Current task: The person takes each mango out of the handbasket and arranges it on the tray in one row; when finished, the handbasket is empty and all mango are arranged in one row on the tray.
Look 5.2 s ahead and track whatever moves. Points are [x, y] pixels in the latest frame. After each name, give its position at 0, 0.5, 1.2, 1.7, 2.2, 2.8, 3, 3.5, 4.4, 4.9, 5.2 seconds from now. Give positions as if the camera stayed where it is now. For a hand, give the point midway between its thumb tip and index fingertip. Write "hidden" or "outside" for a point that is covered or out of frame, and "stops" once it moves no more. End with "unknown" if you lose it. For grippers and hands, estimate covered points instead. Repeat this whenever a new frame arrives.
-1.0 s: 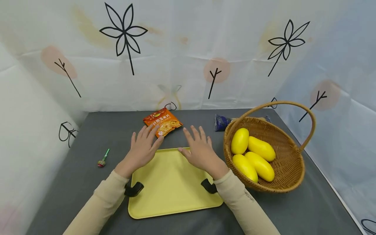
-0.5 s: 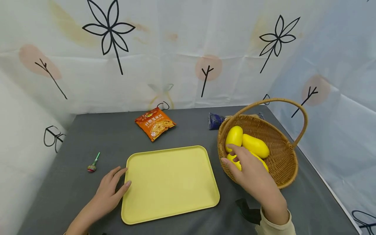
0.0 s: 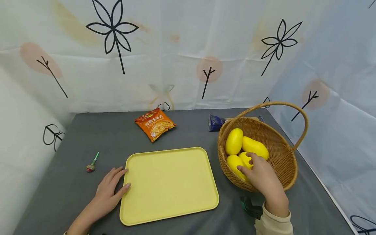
yellow mango: [238, 168] [239, 167] [239, 166] [241, 163] [243, 151] [236, 149] [234, 149] [219, 156] [175, 164] [149, 165] [143, 165]
right hand: [241, 162] [240, 165] [240, 166] [243, 163] [247, 149] [238, 147] [234, 149] [222, 154] [172, 165] [144, 168] [136, 168]

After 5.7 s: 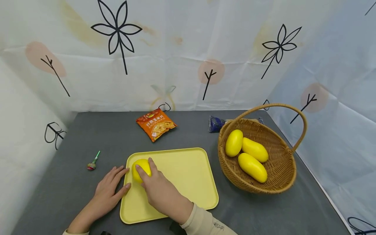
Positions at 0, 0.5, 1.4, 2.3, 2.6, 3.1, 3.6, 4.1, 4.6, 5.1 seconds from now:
right hand: [136, 178] [134, 186] [134, 182] [133, 182] [138, 183] [205, 161] [254, 158] [254, 164] [251, 167] [247, 165]

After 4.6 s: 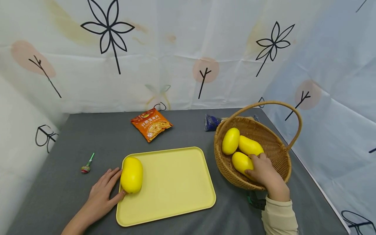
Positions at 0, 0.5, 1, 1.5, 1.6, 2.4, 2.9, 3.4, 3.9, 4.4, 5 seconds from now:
yellow mango: [244, 164] [242, 163] [244, 157] [244, 149] [241, 150] [196, 162] [168, 170] [159, 174] [160, 182] [155, 172] [152, 169]
right hand: [247, 165] [244, 164] [246, 158] [246, 146] [242, 148] [193, 162] [163, 170] [151, 175] [158, 188] [155, 182] [151, 178]

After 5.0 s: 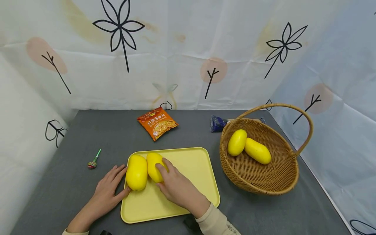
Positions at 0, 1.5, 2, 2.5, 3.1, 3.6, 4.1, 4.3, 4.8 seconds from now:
right hand: [155, 176] [155, 179] [156, 179] [156, 179] [174, 175] [241, 158] [257, 148] [258, 149] [258, 151]

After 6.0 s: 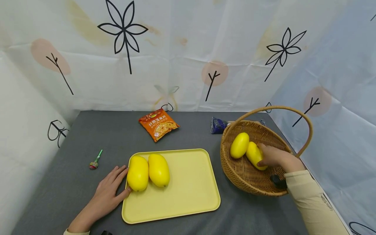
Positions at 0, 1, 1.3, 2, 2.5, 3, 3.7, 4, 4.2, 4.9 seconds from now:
yellow mango: [256, 155] [262, 157] [264, 158] [268, 160] [268, 155] [239, 152] [189, 165] [184, 167] [181, 168] [179, 167]
right hand: [257, 155] [263, 156] [266, 157] [271, 160] [269, 158] [241, 160] [191, 170] [185, 169] [183, 170] [182, 168]

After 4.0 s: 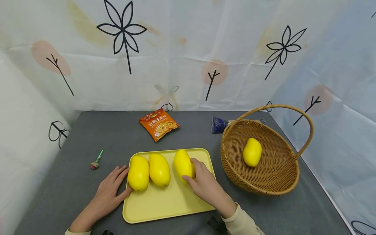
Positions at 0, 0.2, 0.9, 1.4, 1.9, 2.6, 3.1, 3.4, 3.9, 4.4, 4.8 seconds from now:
right hand: [186, 169] [183, 169] [182, 167] [181, 167] [180, 168] [192, 166] [252, 138] [258, 144] [253, 144] [251, 148] [252, 148]

